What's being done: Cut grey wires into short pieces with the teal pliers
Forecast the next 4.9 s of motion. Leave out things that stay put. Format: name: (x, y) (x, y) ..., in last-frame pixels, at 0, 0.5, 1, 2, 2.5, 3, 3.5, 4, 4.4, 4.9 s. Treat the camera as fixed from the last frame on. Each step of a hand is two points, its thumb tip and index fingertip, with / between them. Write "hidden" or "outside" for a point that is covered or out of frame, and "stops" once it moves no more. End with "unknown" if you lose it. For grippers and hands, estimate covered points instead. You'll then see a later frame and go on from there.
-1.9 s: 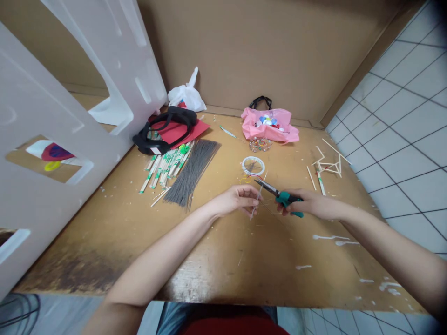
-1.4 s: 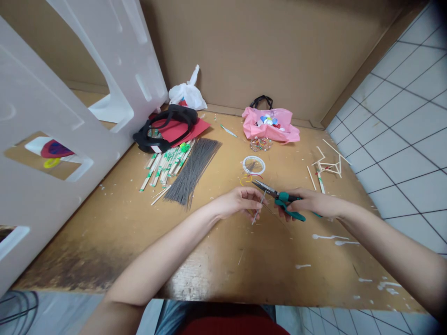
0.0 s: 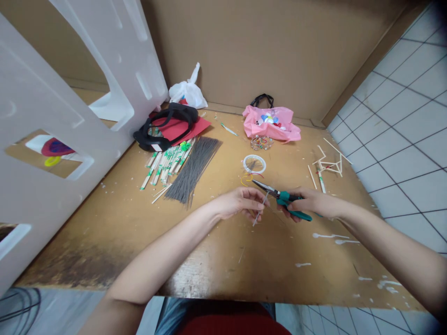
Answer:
teal-handled pliers: (283, 198) (279, 200) (276, 202) (270, 222) (283, 231) (294, 198) (283, 197) stops
thin grey wire: (265, 198) (263, 202) (257, 187) (255, 183) (248, 187) (255, 189) (263, 195) (265, 199) stops
left hand: (268, 208)/(268, 205) (266, 211)/(266, 208) (260, 199)/(259, 195) (259, 189)/(255, 188) (249, 191)/(248, 194) (260, 196)/(257, 194) (265, 206)/(265, 204) (267, 210)/(267, 207) stops
right hand: (287, 210)/(283, 211) (284, 213)/(282, 212) (282, 211)/(280, 210) (286, 235)/(280, 232) (301, 245)/(291, 241) (296, 211)/(288, 209) (290, 209)/(279, 210) stops

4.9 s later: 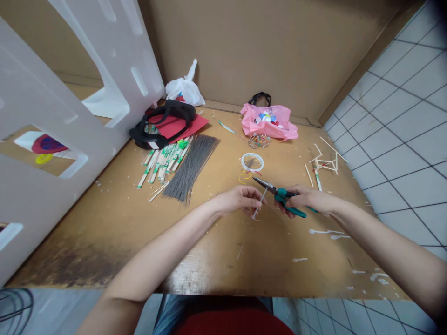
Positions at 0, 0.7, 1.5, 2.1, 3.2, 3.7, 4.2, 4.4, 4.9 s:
teal-handled pliers: (281, 195) (281, 195) (273, 200) (271, 197) (274, 195) (289, 191) (297, 196) (299, 195) (301, 195)
left hand: (266, 206)/(265, 204) (266, 207)/(265, 204) (262, 211)/(260, 208) (258, 210)/(257, 209) (260, 212)/(256, 209) (254, 193)/(250, 189) (247, 161)/(247, 163) (253, 160)/(252, 162) (233, 157)/(226, 159)
right hand: (287, 206)/(280, 207) (286, 207)/(281, 207) (279, 212)/(278, 213) (270, 204)/(273, 207) (269, 200)/(275, 202) (294, 191)/(277, 193) (301, 200)/(284, 195) (303, 198)/(286, 194) (304, 200)/(288, 194)

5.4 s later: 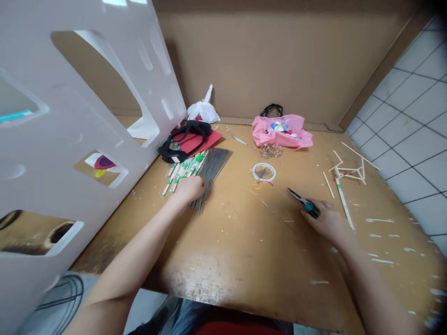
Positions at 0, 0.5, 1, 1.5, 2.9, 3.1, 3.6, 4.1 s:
long grey wire: hidden hidden (204, 175) (224, 159) (207, 154) (207, 153) (213, 154) (213, 155)
left hand: (202, 186)/(202, 189) (206, 188)/(205, 188) (205, 188)/(205, 187) (225, 184)/(221, 184) (229, 190)/(227, 186) stops
right hand: (305, 210)/(307, 201) (306, 209)/(311, 202) (305, 210)/(310, 202) (304, 209)/(308, 201) (252, 186)/(253, 186) (254, 184)/(254, 185) (274, 204)/(272, 207) (273, 202)/(273, 205)

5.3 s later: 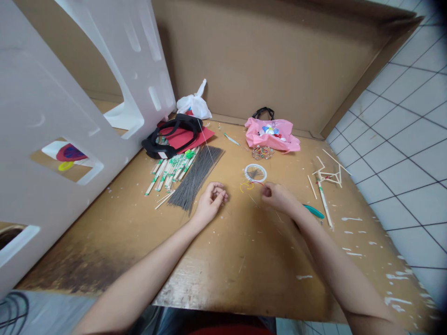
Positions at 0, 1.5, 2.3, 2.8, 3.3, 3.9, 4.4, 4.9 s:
long grey wire: (209, 152) (183, 135) (188, 140) (216, 170) (219, 159) (244, 171) (246, 152) (232, 152)
short grey wire piece: hidden (217, 212) (228, 206) (235, 202) (232, 211) (236, 201) (234, 200) (230, 205)
left hand: (225, 193)/(223, 189) (206, 178)/(203, 175) (205, 178)/(202, 175) (225, 191)/(222, 189) (233, 199)/(230, 197) (230, 197)/(231, 189) (231, 198)/(233, 196) (234, 200)/(233, 199)

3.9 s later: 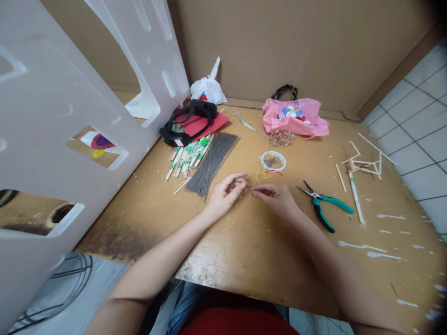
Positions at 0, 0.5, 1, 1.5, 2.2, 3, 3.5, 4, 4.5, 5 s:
teal-handled pliers: (318, 198) (318, 198) (318, 198) (318, 198) (323, 198) (280, 206) stops
long grey wire: (261, 158) (264, 137) (248, 137) (237, 139) (257, 136) (265, 183) (266, 185) stops
short grey wire piece: (252, 190) (250, 189) (246, 194) (243, 189) (249, 189) (251, 210) stops
left hand: (245, 186)/(246, 177) (247, 187)/(249, 185) (250, 189)/(249, 187) (247, 185)/(244, 185) (252, 191)/(250, 189) (258, 205)/(259, 203) (260, 208)/(260, 206) stops
right hand: (253, 194)/(249, 194) (251, 192)/(249, 193) (247, 200)/(245, 203) (271, 199)/(268, 201) (325, 207)/(325, 199) (288, 222)/(272, 212) (284, 221)/(274, 216) (283, 221)/(275, 216) (284, 222)/(279, 220) (285, 221)/(278, 219)

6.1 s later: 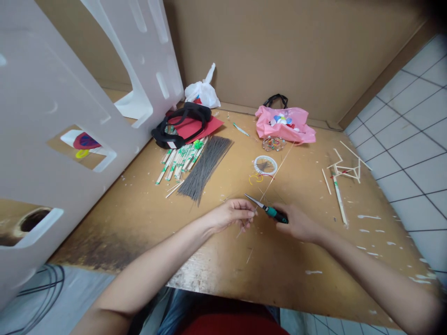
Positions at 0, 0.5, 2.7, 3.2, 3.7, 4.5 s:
teal-handled pliers: (272, 212) (271, 224) (288, 224) (279, 209) (276, 212) (276, 212)
long grey wire: (277, 171) (264, 179) (250, 185) (258, 201) (261, 201) (262, 200)
short grey wire piece: (249, 217) (240, 191) hidden hidden hidden hidden
left hand: (256, 216)/(255, 214) (244, 192)/(241, 190) (253, 205)/(251, 201) (258, 216)/(258, 213) (260, 220)/(260, 217) (259, 222)/(261, 218)
right hand: (279, 225)/(274, 221) (282, 236)/(277, 232) (300, 239)/(285, 230) (283, 224)/(275, 219) (281, 225)/(276, 224) (281, 225)/(277, 225)

